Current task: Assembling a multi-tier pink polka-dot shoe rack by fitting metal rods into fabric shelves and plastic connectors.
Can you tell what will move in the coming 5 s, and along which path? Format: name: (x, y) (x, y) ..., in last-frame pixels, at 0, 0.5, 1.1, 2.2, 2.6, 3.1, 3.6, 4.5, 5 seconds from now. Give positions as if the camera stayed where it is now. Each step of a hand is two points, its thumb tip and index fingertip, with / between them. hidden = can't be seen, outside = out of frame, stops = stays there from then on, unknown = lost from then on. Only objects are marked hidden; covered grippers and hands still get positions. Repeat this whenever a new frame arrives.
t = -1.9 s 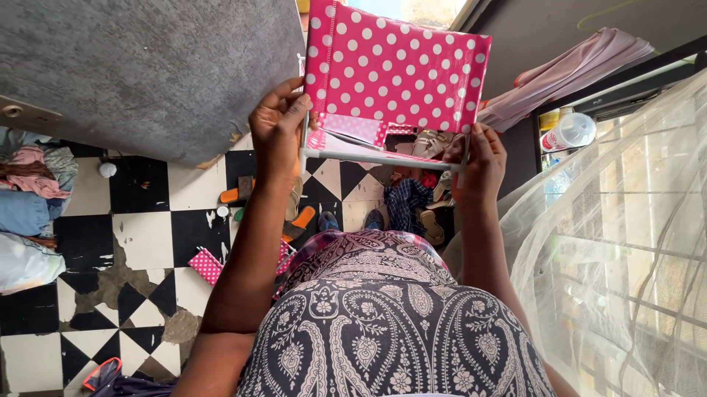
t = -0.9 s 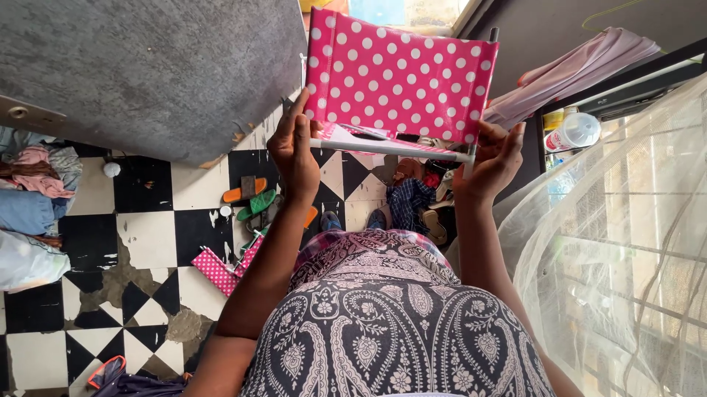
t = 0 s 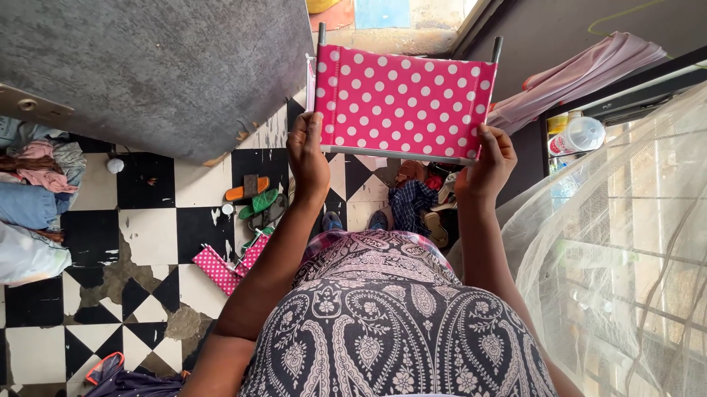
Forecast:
pink polka-dot shelf tier with side panels: (402, 106) (399, 98) (399, 100) (401, 107) (394, 117) (387, 115) (385, 116) (383, 113) (378, 126)
left hand: (314, 116)/(326, 117) (306, 104)/(314, 100) (310, 115)/(315, 109) (309, 121)/(314, 114) (302, 119)/(311, 111) (294, 116)/(304, 109) (264, 105)/(303, 106) (254, 149)/(283, 138) (380, 157)/(435, 180)
right hand: (485, 127)/(481, 129) (514, 130)/(479, 123) (484, 135)/(475, 121) (498, 139)/(477, 127) (496, 124)/(481, 118) (489, 94)/(504, 64) (489, 89)/(490, 71) (484, 77)/(487, 58) (464, 85)/(462, 78)

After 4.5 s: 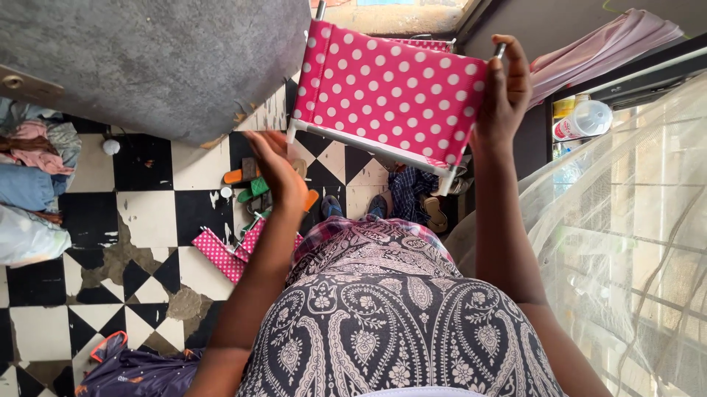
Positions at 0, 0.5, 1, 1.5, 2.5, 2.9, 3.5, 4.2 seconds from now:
pink polka-dot shelf tier with side panels: (387, 97) (381, 112) (369, 113) (368, 120) (366, 111) (360, 95) (368, 114) (398, 147)
left hand: (253, 133)/(282, 122) (383, 144)/(439, 168) (382, 144)/(414, 163) (378, 144)/(420, 169) (372, 144)/(411, 163) (365, 142)/(403, 158) (349, 153)/(354, 165) (332, 131)/(336, 128)
right hand: (495, 61)/(499, 40) (473, 69)/(472, 61) (467, 65)/(467, 87) (460, 72)/(458, 91) (478, 81)/(469, 88) (461, 89)/(455, 84) (448, 110)/(446, 103) (479, 121)/(475, 116)

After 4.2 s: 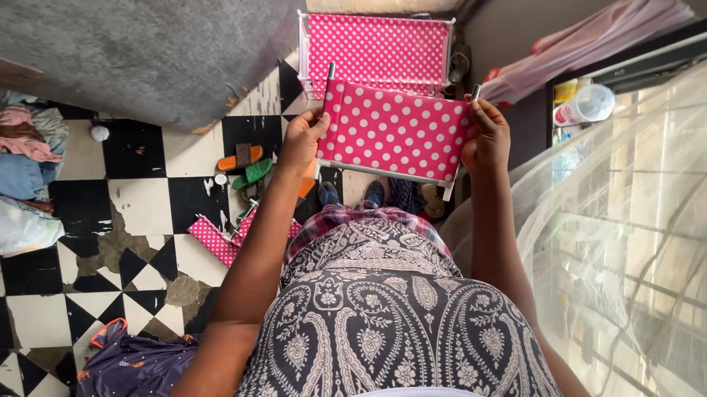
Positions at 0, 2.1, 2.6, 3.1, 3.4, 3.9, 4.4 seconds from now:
pink polka-dot shelf tier with side panels: (393, 132) hidden (331, 176) (387, 101) (399, 71) (374, 47) (381, 34)
blue plaid cloth: (402, 195) (368, 189) (362, 155) (433, 54) outside outside outside
right hand: (477, 105)/(473, 99) (359, 174)/(362, 175) (364, 167)/(365, 166) (467, 72)/(457, 67) (546, 20)/(543, 8) outside outside

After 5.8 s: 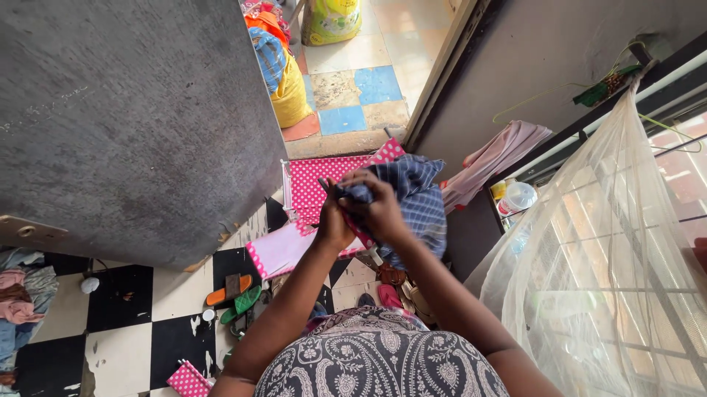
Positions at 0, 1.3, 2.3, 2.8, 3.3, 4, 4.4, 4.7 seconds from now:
pink polka-dot shelf tier with side panels: (309, 240) (328, 202) (322, 204) (358, 226) (344, 217) (333, 236) (328, 229) (292, 231)
blue plaid cloth: (411, 203) (373, 212) (413, 212) (402, 178) (387, 255) (399, 254) (374, 281) (391, 285)
left hand: (326, 181)/(357, 178) (300, 187)/(329, 187) (250, 193)/(289, 190) (295, 186)/(324, 195) (281, 177)/(286, 170) (287, 249)/(288, 248) (282, 239)/(285, 242) (249, 230)/(256, 235)
right hand: (347, 205)/(348, 183) (331, 249)/(318, 227) (431, 178)/(423, 173) (413, 168)/(417, 152) (400, 216)/(399, 201) (381, 247)/(380, 230) (399, 248)/(396, 236) (395, 259)/(395, 256)

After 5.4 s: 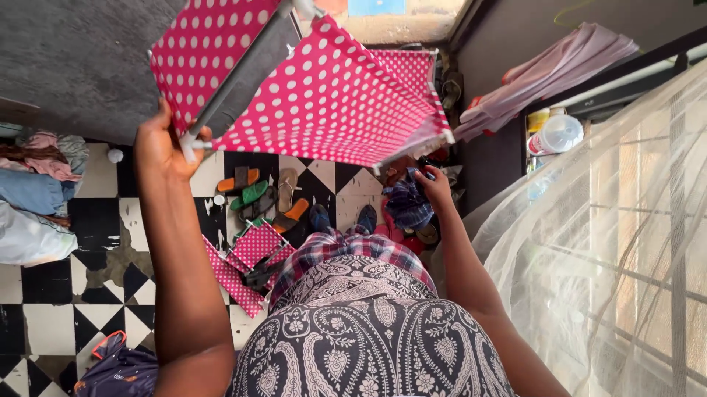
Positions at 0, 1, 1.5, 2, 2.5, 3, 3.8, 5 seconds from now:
pink polka-dot shelf tier with side panels: (315, 105) (314, 145) (296, 136) (276, 147) (277, 137) (271, 114) (269, 128) (262, 121)
blue plaid cloth: (409, 203) (436, 171) (411, 175) (400, 176) (396, 171) (399, 159) stops
left hand: (158, 96)/(178, 92) (175, 177)/(192, 175) (175, 185)/(183, 185) (373, 82)/(367, 61) (395, 111)/(397, 103) (400, 111)/(400, 98) (359, 113)/(357, 100) (365, 111)/(367, 102)
right hand: (416, 171)/(425, 164) (472, 127)/(467, 135) (455, 119)/(455, 128) (420, 123)/(426, 131) (416, 117)/(420, 115) (414, 119)/(414, 112) (416, 122)/(421, 111) (411, 124)/(413, 113)

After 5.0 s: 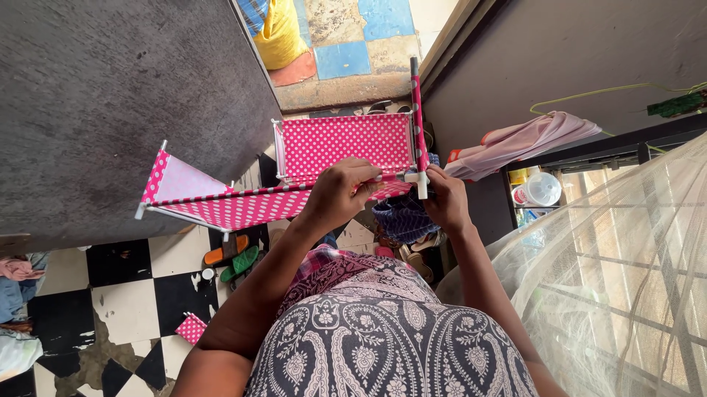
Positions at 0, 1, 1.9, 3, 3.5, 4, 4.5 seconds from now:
pink polka-dot shelf tier with side panels: (282, 203) (276, 200) (380, 167) (423, 233) (373, 238) (414, 241) (429, 246)
blue plaid cloth: (404, 218) (394, 226) (427, 221) (404, 257) stops
left hand: (379, 185)/(379, 176) (371, 181)/(373, 175) (373, 164)/(371, 157) (440, 226)/(445, 212) (437, 234)/(444, 223) (418, 233)/(423, 214) (437, 236)/(441, 207)
right hand: (417, 187)/(418, 177) (402, 196)/(415, 182) (463, 204)/(459, 215) (479, 232)/(485, 219) (466, 234)/(462, 220) (463, 246)/(442, 227) (464, 237)/(447, 223)

